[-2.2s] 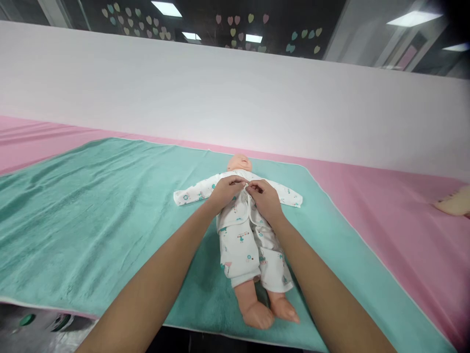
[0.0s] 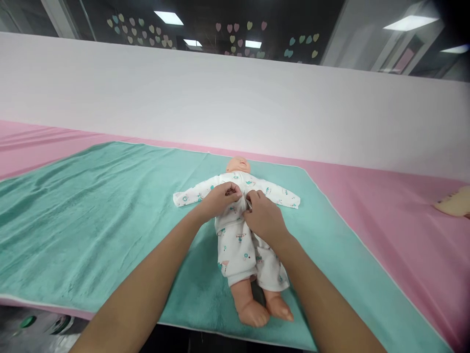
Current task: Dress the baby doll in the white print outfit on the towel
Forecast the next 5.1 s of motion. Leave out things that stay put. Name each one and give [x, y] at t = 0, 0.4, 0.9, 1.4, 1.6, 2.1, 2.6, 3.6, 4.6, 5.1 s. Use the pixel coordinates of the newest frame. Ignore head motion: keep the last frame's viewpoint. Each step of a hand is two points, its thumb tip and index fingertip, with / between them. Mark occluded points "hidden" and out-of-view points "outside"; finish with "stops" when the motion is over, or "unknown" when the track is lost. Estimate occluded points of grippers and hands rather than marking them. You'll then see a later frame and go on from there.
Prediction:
white print baby shirt: [239, 194] [240, 195] [239, 195] [239, 195] [240, 195] [240, 195] [240, 195] [244, 196] [246, 204] [246, 204]
white print baby pants: [248, 253] [248, 253] [248, 253] [248, 253] [248, 253] [248, 253] [248, 253] [248, 253] [248, 243] [248, 264]
left hand: [241, 194]/[241, 198] [244, 195]/[243, 200] [243, 195]/[243, 201] [245, 196]/[245, 200] [246, 196]/[245, 200] [241, 200]/[246, 200] [241, 198]/[242, 207] [240, 226]/[240, 221] [225, 286]/[232, 280] [227, 351]/[242, 329]
right hand: [252, 210]/[249, 205] [251, 194]/[252, 198] [249, 199]/[249, 200] [248, 203]/[247, 201] [246, 203]/[249, 202] [246, 204]/[249, 202] [245, 203]/[251, 202] [265, 229]/[260, 228] [257, 279]/[250, 275] outside

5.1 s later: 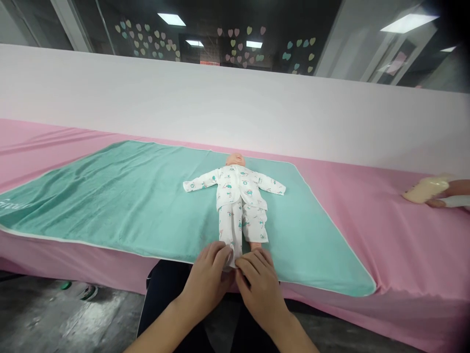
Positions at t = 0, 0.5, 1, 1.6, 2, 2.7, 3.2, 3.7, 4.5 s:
white print baby pants: [239, 227] [239, 226] [241, 230] [243, 238] stops
left hand: [223, 267]/[233, 254] [244, 259]/[242, 256] [255, 263]/[257, 266] [191, 182]/[186, 181] [181, 178]/[180, 177] [188, 179]/[184, 180] [191, 183]/[188, 181] [198, 184]/[198, 176] [192, 180]/[192, 180]
right hand: [241, 268]/[232, 269] [269, 246]/[263, 239] [267, 272]/[274, 281] [222, 188]/[221, 185] [209, 182]/[210, 174] [282, 185]/[285, 191] [289, 181]/[291, 183] [265, 182]/[264, 175] [273, 188]/[275, 182]

